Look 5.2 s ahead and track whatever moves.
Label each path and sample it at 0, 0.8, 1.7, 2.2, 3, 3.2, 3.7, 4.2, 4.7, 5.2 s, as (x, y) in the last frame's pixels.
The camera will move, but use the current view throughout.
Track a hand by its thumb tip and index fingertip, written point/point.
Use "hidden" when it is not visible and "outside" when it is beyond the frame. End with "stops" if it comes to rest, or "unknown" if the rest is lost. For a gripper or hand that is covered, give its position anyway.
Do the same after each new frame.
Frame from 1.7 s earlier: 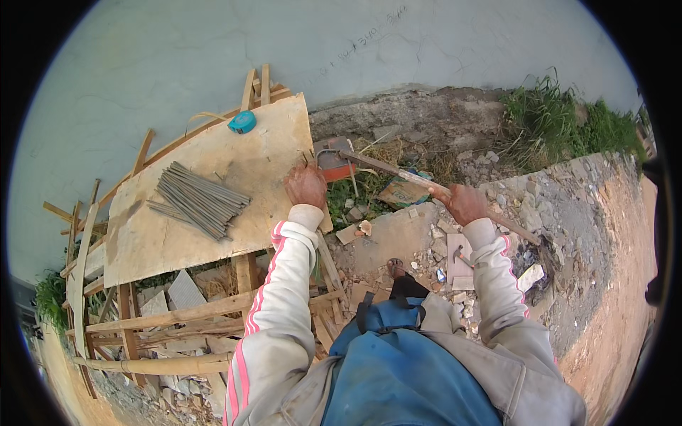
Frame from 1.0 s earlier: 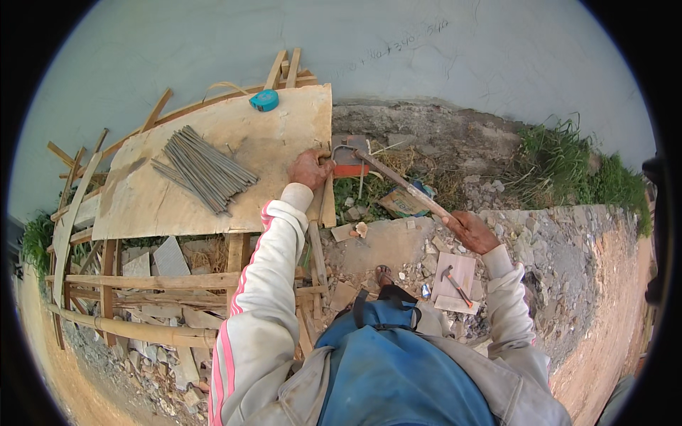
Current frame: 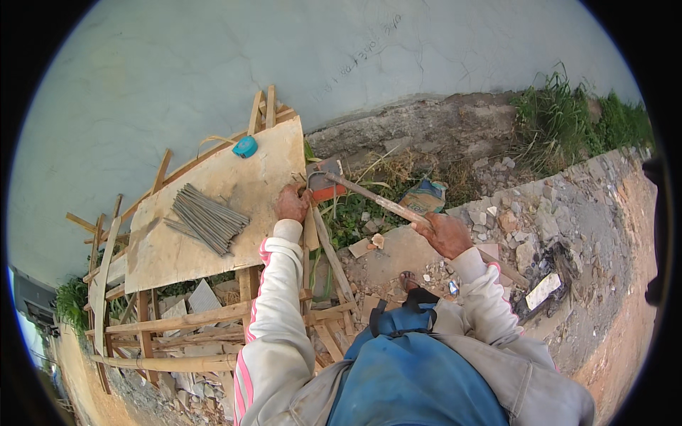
long rusty rebar bending lever: (413, 217) (355, 182) (356, 154) (355, 160) (390, 144) (393, 145) (375, 136) (379, 144) (406, 171) (412, 169)
thin steel rebar rod: (313, 174) (300, 159) (295, 180) (303, 183) (304, 183) (306, 182) (305, 184) (307, 182) (312, 181) (316, 176)
left hand: (309, 191)/(301, 185) (303, 180)/(305, 171) (290, 197)/(284, 194) (294, 198)/(288, 197) (299, 192)/(294, 197) (298, 193)/(294, 197) (299, 194)/(293, 197) (297, 193)/(294, 197) (298, 192)/(293, 196) (325, 201)/(298, 193)
right hand: (415, 227)/(428, 222) (366, 212)/(357, 212) (353, 170)/(357, 178) (354, 175)/(359, 180) (409, 148)/(413, 142) (406, 146)/(412, 141) (384, 130)/(384, 126) (408, 112)/(413, 105) (467, 146)/(478, 147) (476, 157)/(491, 153)

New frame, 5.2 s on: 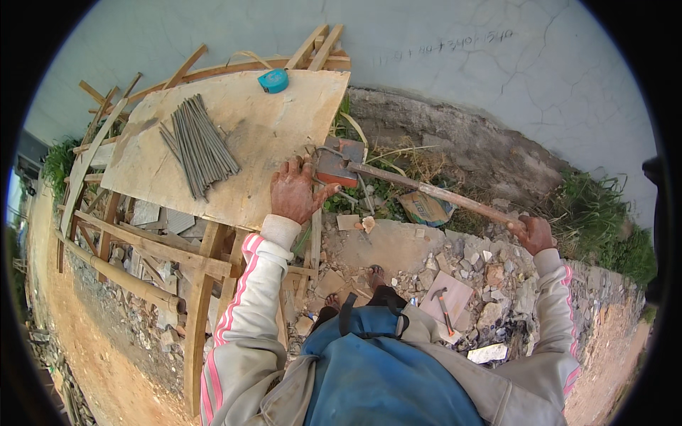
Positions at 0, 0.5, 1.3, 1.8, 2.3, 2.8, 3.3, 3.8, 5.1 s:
long rusty rebar bending lever: (439, 193) (429, 223) (424, 236) (426, 235) (413, 244) (416, 185) (373, 144) (373, 107) (431, 169)
thin steel rebar rod: (335, 152) (339, 153) (344, 152) (344, 148) (345, 149) (342, 158) (332, 164) (332, 166) (340, 169)
left hand: (331, 185)/(306, 161) (334, 193)/(310, 162) (341, 189)/(313, 161) (346, 186)/(321, 159) (342, 184)/(319, 159) (321, 159)/(314, 156) (307, 160)/(308, 162) (310, 182)/(306, 181) (311, 177)/(308, 169)
right hand: (507, 226)/(522, 228) (486, 289)/(504, 290) (467, 317)/(476, 328) (463, 321)/(473, 331) (439, 332)/(454, 337) (395, 281)/(396, 287) (343, 196)/(341, 200) (363, 163)/(368, 170) (471, 192)/(480, 192)

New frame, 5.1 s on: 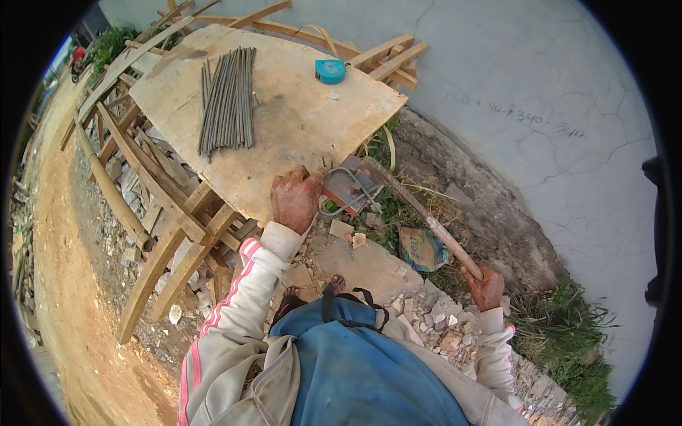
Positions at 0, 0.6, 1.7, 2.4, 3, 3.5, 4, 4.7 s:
long rusty rebar bending lever: (438, 229) (457, 218) (452, 204) (449, 216) (431, 266) (389, 303) (390, 297) (346, 319)
left hand: (319, 185)/(319, 176) (318, 185)/(326, 171) (317, 187)/(325, 172) (315, 189)/(323, 175) (318, 184)/(327, 169) (327, 177)/(331, 170) (335, 176)/(340, 169) (333, 167)/(338, 159)
right hand: (463, 270)/(472, 273) (492, 229)/(501, 230) (489, 200)/(502, 209) (494, 218)/(498, 225) (452, 308)/(468, 311) (380, 356)/(394, 367) (382, 399)/(377, 412) (337, 418)/(330, 404)

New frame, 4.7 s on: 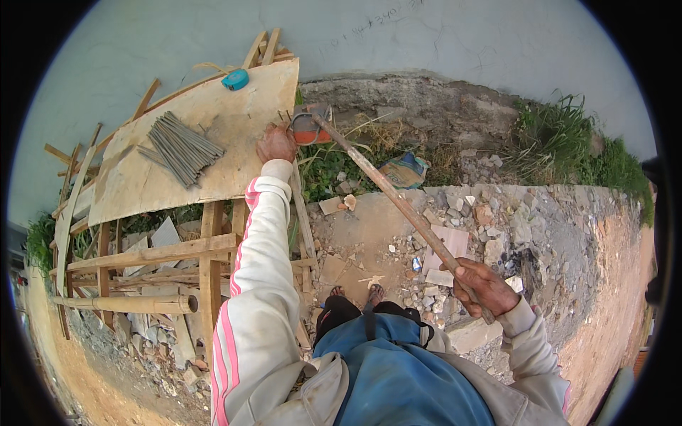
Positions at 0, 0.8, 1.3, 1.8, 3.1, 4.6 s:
long rusty rebar bending lever: (386, 189) (379, 195) (377, 187) (376, 128) (410, 129) (377, 84)
thin steel rebar rod: (305, 129) (308, 130) (306, 129) (306, 95) (301, 128) (303, 134)
left hand: (288, 130)/(287, 124) (292, 135)/(285, 133) (289, 130)/(290, 133) (292, 107)/(292, 111) (276, 136)/(272, 133) (283, 138)/(276, 135)
right hand: (460, 269)/(443, 274) (431, 290)/(427, 289) (428, 276)/(434, 278) (440, 214)/(446, 218) (432, 150)/(434, 152) (388, 83)/(396, 72)

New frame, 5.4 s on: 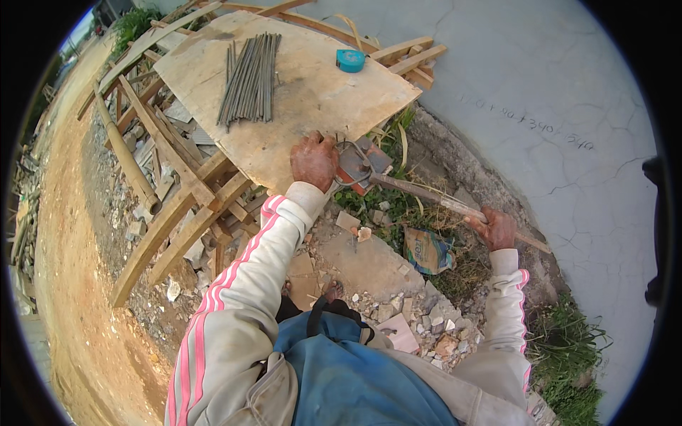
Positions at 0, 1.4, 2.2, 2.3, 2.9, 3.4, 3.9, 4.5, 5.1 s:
long rusty rebar bending lever: (462, 209) (409, 266) (369, 280) (367, 277) (363, 280) (436, 260) (389, 264) (384, 277) (381, 286)
thin steel rebar rod: (353, 164) (363, 163) (368, 164) (367, 163) (367, 162) (366, 156) (360, 161) (262, 310) hidden
left hand: (333, 149)/(331, 142) (344, 146)/(344, 141) (351, 147)/(353, 141) (351, 146)/(353, 140) (352, 145)/(352, 140) (351, 137)/(352, 140) (334, 152)/(337, 151) (259, 307)/(260, 306) (236, 310)/(234, 308)
right hand: (464, 220)/(485, 221) (407, 317)/(418, 327) (338, 364)/(339, 380) (336, 365)/(339, 379) (326, 357)/(332, 372) (352, 331)/(353, 345) (370, 320)/(372, 330) (388, 332)/(397, 334) (386, 322)/(396, 323)

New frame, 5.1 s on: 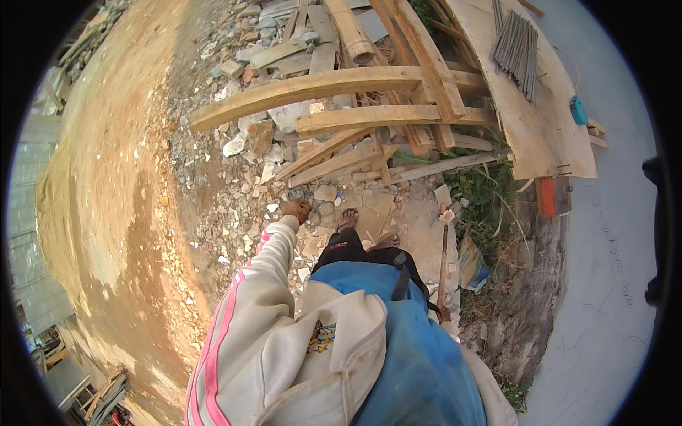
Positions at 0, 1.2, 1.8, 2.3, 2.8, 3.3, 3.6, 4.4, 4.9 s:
long rusty rebar bending lever: (443, 272) hidden hidden hidden (551, 282) (583, 258) (565, 241) (568, 237) (569, 227)
thin steel rebar rod: hidden hidden hidden (506, 35) (570, 85) (562, 197) (556, 212) (546, 206) (548, 191)
left hand: (310, 207)/(306, 203) (496, 39)/(489, 38) (503, 72)/(488, 54) (509, 59)/(502, 61) (560, 131)/(556, 114) (557, 236)/(554, 234) (550, 250)/(547, 251) (550, 210)/(551, 199) (546, 200)/(553, 186)
right hand: (428, 304)/(432, 309) (456, 298)/(451, 304) (477, 263)/(474, 270) (479, 266)/(475, 273) (513, 287)/(507, 288) (553, 282)/(547, 276) (538, 282)/(534, 278) (537, 275)/(532, 275) (541, 266)/(537, 267)

